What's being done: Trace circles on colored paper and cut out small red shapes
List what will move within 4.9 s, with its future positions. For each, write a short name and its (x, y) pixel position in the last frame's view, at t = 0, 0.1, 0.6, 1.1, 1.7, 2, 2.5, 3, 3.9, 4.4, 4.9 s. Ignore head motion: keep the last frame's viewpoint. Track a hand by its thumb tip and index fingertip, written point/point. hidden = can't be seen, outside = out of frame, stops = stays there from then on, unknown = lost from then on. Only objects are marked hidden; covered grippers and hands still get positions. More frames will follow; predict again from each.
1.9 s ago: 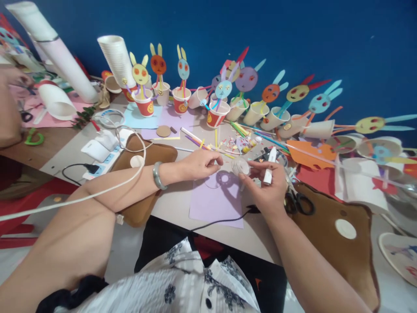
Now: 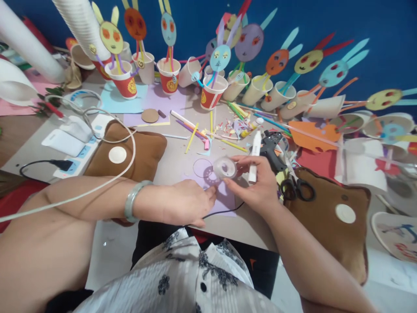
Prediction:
clear tape roll: (225, 168) (223, 171) (226, 166) (228, 169) (234, 163) (236, 161) (236, 160) (234, 162) stops
white pen: (255, 156) (252, 158) (254, 158) (254, 159) (259, 156) (262, 153) (263, 154) (261, 153) stops
left hand: (205, 225)/(215, 198) (205, 225)/(215, 197) (206, 222)/(212, 197) (204, 216)/(213, 197) (205, 218)/(212, 195) (205, 220)/(213, 195) stops
right hand: (224, 178)/(238, 164) (223, 180)/(235, 166) (224, 176)/(236, 165) (223, 178)/(235, 167) (228, 171)/(241, 162) (230, 169)/(244, 162) (232, 168)/(246, 161) (230, 169)/(242, 162) stops

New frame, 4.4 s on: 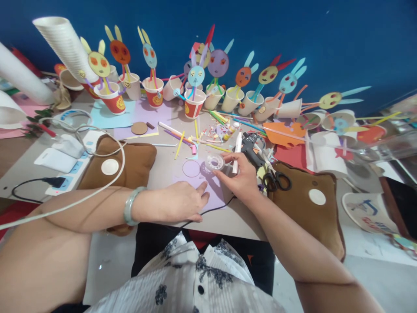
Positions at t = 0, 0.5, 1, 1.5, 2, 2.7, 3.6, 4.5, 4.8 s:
clear tape roll: (214, 163) (215, 162) (214, 163) (213, 163) (215, 164) (212, 164) (193, 177) stops
white pen: (237, 153) (237, 153) (237, 153) (236, 153) (236, 153) (233, 153) (278, 158) (270, 178) (239, 185)
purple paper sheet with traced circle: (200, 182) (200, 182) (200, 182) (200, 182) (196, 179) (172, 164) (159, 166) (161, 162) (161, 162)
yellow paper scrap: hidden hidden hidden hidden hidden hidden (249, 169) (239, 168) (219, 166)
dark purple drawing compass: hidden hidden hidden hidden hidden hidden (246, 190) (225, 187) (227, 185)
left hand: (200, 219)/(205, 195) (201, 219)/(205, 195) (202, 220)/(205, 194) (202, 221)/(205, 195) (201, 219)/(202, 193) (196, 198)/(190, 178) (198, 193)/(187, 177) (215, 190)/(201, 176) (218, 190)/(212, 177)
right hand: (214, 170)/(224, 162) (214, 170)/(224, 162) (214, 170)/(224, 162) (214, 171)/(224, 162) (215, 170)/(222, 161) (217, 169)/(220, 160) (256, 171)/(260, 163) (238, 179)/(246, 180) (221, 190)/(220, 194)

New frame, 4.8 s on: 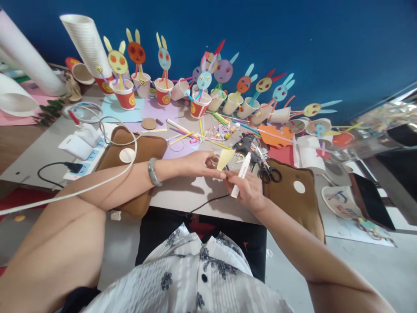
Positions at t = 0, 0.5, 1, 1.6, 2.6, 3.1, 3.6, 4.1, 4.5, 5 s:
clear tape roll: (212, 162) hidden hidden (237, 144) (226, 154) (220, 158) (216, 161) (216, 161) (217, 162) (212, 172)
white pen: (241, 176) (249, 169) (238, 141) (258, 142) (245, 151) (238, 153) (233, 154) (233, 154) (235, 155) (227, 162)
yellow paper scrap: (225, 158) (217, 153) (224, 165) (214, 170) (215, 166) (212, 166) (212, 166) (211, 166) (212, 166) (214, 163)
dark purple drawing compass: (231, 175) (233, 174) (236, 173) (242, 171) stops
left hand: (226, 177)/(218, 168) (204, 156)/(207, 157) (211, 163)/(215, 164) (205, 169)/(211, 160) (213, 197)/(214, 176) (214, 198)/(210, 182) (208, 197)/(208, 188) (206, 193)/(211, 186) (208, 197)/(208, 191) (203, 203)/(205, 200)
right hand: (225, 181)/(225, 184) (235, 177)/(238, 171) (220, 167)/(224, 154) (231, 155)/(245, 148) (225, 168)/(237, 158) (221, 169)/(230, 159) (219, 173)/(226, 163) (219, 173)/(226, 163) (219, 174)/(227, 163) (218, 182)/(219, 172)

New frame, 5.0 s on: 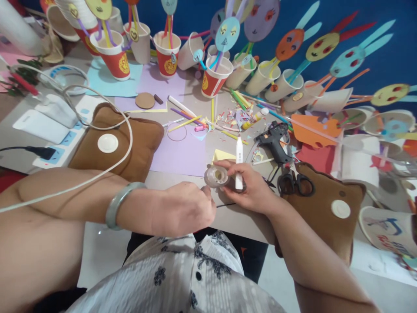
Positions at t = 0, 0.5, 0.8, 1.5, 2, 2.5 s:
clear tape roll: (216, 177) (217, 179) (233, 164) (300, 153) stops
white pen: (239, 163) (235, 166) (261, 152) (328, 140) (273, 114) (275, 143)
white glue tube with yellow cap: (252, 120) (252, 120) (252, 120) (252, 120) (253, 119) (247, 151)
left hand: (200, 210)/(203, 205) (198, 202)/(195, 204) (207, 193)/(203, 191) (209, 195)/(216, 179) (210, 194)/(209, 181) (207, 175)/(206, 179)
right hand: (223, 186)/(226, 176) (223, 189)/(222, 180) (229, 175)/(240, 162) (297, 148)/(322, 138) (248, 121)/(268, 109) (242, 154)/(270, 142)

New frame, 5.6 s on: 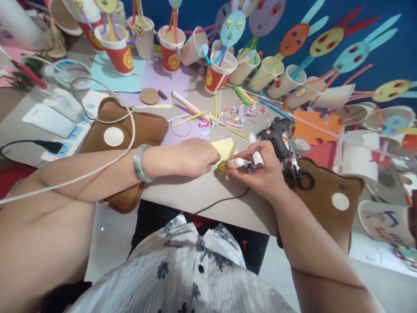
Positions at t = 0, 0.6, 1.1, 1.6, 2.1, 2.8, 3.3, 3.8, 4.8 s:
white pen: (255, 150) (257, 152) (255, 152) (254, 151) (258, 151) (245, 152) (245, 152) (245, 153) (266, 163)
yellow paper scrap: (223, 151) (224, 151) (224, 150) (229, 147) (234, 150) stops
left hand: (210, 164)/(206, 168) (212, 163)/(206, 167) (215, 162)/(214, 163) (232, 170)/(230, 162) stops
right hand: (226, 168)/(245, 156) (226, 168)/(245, 157) (226, 168)/(244, 157) (227, 169)/(241, 158) (244, 169)/(244, 157) (244, 167)/(235, 160) (243, 168)/(236, 160) (243, 168)/(236, 161) (264, 164)/(256, 162)

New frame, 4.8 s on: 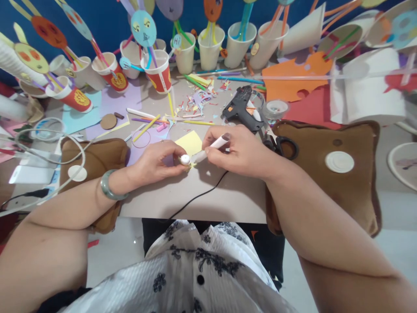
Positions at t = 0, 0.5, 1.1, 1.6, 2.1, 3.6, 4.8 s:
white pen: (210, 150) (209, 149) (207, 151) (208, 154) (209, 158) (187, 179) (185, 126)
right hand: (207, 151)/(201, 152) (209, 152)/(207, 154) (207, 154)/(206, 156) (208, 158)/(212, 158) (208, 161)/(211, 162) (194, 186)/(203, 197) (172, 127)/(190, 139)

